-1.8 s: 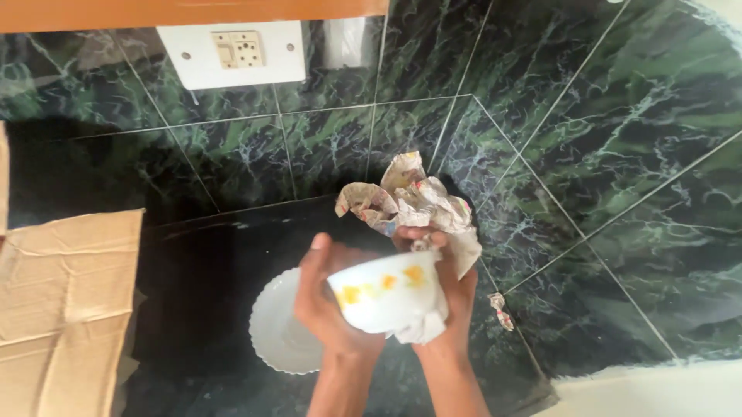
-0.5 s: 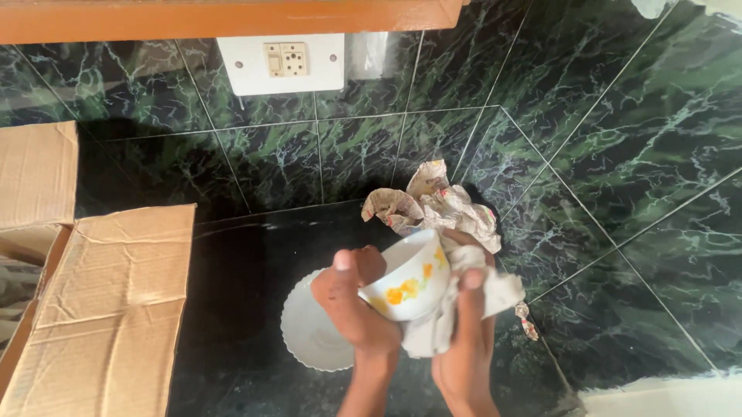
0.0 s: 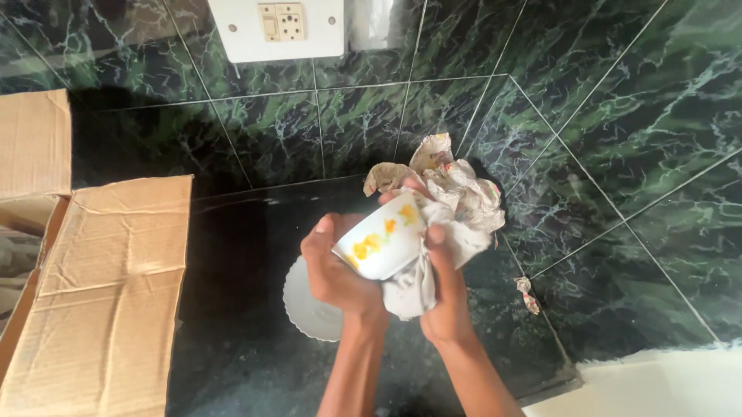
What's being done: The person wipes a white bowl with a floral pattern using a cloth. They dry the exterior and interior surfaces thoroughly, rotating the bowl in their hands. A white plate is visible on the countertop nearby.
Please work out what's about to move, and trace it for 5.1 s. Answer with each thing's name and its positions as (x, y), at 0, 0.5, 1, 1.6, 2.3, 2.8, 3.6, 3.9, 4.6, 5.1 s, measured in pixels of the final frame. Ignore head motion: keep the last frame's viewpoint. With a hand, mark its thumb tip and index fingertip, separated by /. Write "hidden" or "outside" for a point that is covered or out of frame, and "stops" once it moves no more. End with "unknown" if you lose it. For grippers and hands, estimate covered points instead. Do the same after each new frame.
white bowl with yellow floral pattern: (383, 239) (419, 238) (363, 244) (381, 242) (380, 257) (381, 260) (427, 277) (466, 287) (405, 256) (398, 257)
white wiping cloth: (431, 261) (453, 276) (415, 284) (385, 294) (446, 243) (424, 274) (461, 263) (444, 234) (449, 276) (444, 268)
left hand: (319, 227)/(351, 230) (398, 192)/(396, 253) (283, 213)/(338, 217) (354, 208)/(371, 265) (332, 221)/(343, 275) (332, 220)/(357, 266) (414, 232)/(416, 271) (399, 228)/(431, 253) (338, 199)/(370, 229) (335, 222)/(372, 240)
right hand: (437, 230)/(408, 187) (455, 251)/(442, 220) (417, 265)/(396, 250) (387, 291)/(369, 248) (469, 226)/(468, 204) (445, 237)/(405, 205) (470, 257)/(447, 236) (467, 235)/(437, 223) (461, 236)/(427, 200) (461, 244)/(436, 208)

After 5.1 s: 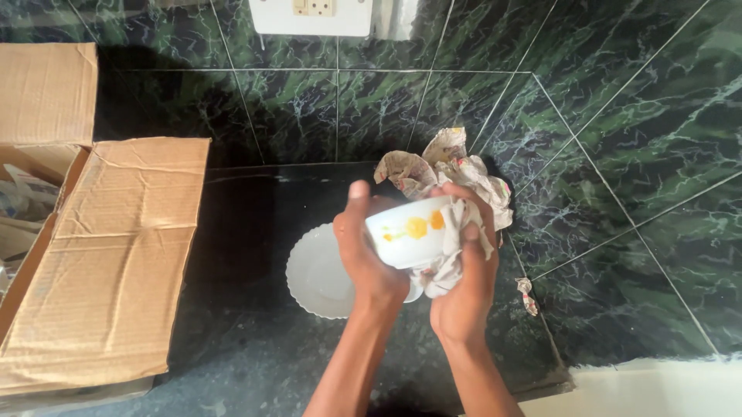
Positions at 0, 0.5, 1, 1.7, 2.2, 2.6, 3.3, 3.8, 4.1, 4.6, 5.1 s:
white bowl with yellow floral pattern: (410, 233) (442, 251) (424, 240) (438, 249) (415, 240) (398, 238) (403, 238) (438, 247) (444, 259) (448, 249) (446, 218)
white wiping cloth: (454, 249) (477, 253) (442, 242) (477, 253) (447, 253) (447, 250) (433, 258) (475, 269) (482, 275) (489, 263) (470, 264)
left hand: (353, 191)/(387, 214) (428, 204)/(417, 236) (399, 203)/(394, 241) (408, 196)/(406, 235) (379, 196)/(385, 231) (365, 185)/(376, 214) (371, 201)/(386, 211) (374, 203)/(407, 228) (421, 220)/(409, 245) (433, 217)/(421, 237) (396, 192)/(445, 191)
right hand: (474, 227)/(454, 190) (484, 231)/(474, 222) (452, 230)/(446, 188) (496, 229)/(471, 229) (469, 223)/(440, 193) (456, 229)/(442, 187) (449, 234)/(446, 185) (501, 245)/(488, 213) (493, 259)/(479, 232) (516, 236)/(485, 197) (465, 255)/(499, 203)

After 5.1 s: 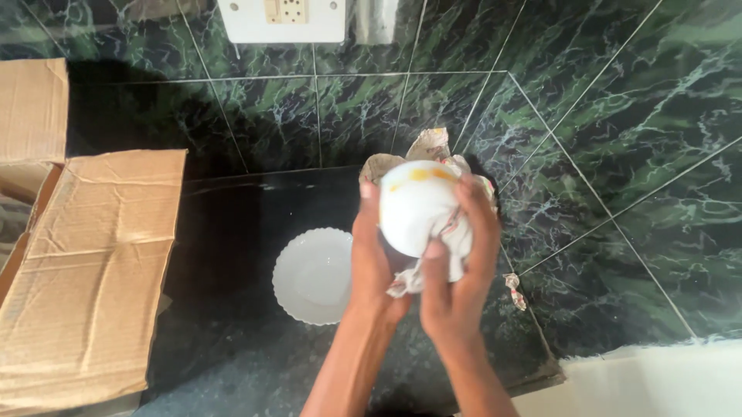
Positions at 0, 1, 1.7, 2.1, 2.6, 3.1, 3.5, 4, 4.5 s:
white bowl with yellow floral pattern: (420, 207) (399, 212) (417, 219) (445, 250) (396, 268) (368, 273) (362, 275) (397, 290) (418, 269)
white wiping cloth: (443, 249) (441, 266) (430, 284) (481, 272) (414, 307) (460, 276) (362, 269) (422, 281) (517, 344)
left hand: (371, 186)/(419, 183) (345, 192)/(389, 183) (382, 193)/(411, 202) (429, 210)/(447, 222) (370, 223)/(400, 237) (336, 240)/(373, 242) (326, 246)/(360, 243) (380, 238)/(412, 253) (379, 210)/(440, 215)
right hand: (438, 240)/(466, 190) (416, 249)/(426, 229) (409, 272)/(410, 257) (496, 241)/(488, 238) (390, 310)/(411, 288) (493, 257)/(477, 244) (384, 301)/(380, 287) (356, 364)/(394, 303) (526, 334)/(512, 322)

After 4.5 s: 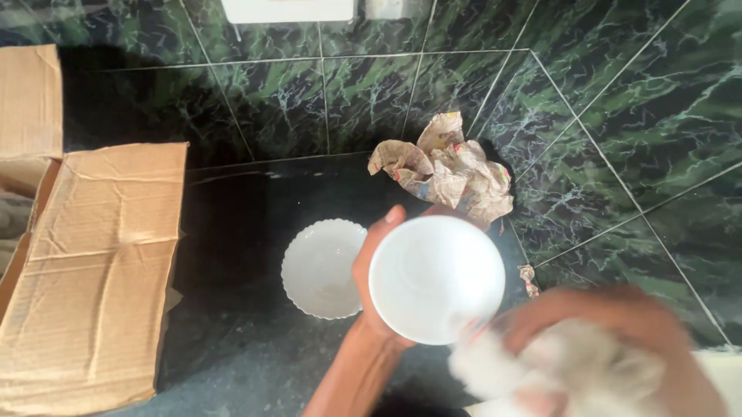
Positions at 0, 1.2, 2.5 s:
white bowl with yellow floral pattern: (436, 279) (467, 273) (467, 275)
white wiping cloth: (545, 368) (467, 300) (554, 217)
left hand: (394, 212)/(463, 219) (449, 210)/(503, 230) (450, 208)/(475, 223)
right hand: (557, 360)/(539, 340) (458, 348)/(497, 323) (614, 212)/(578, 227)

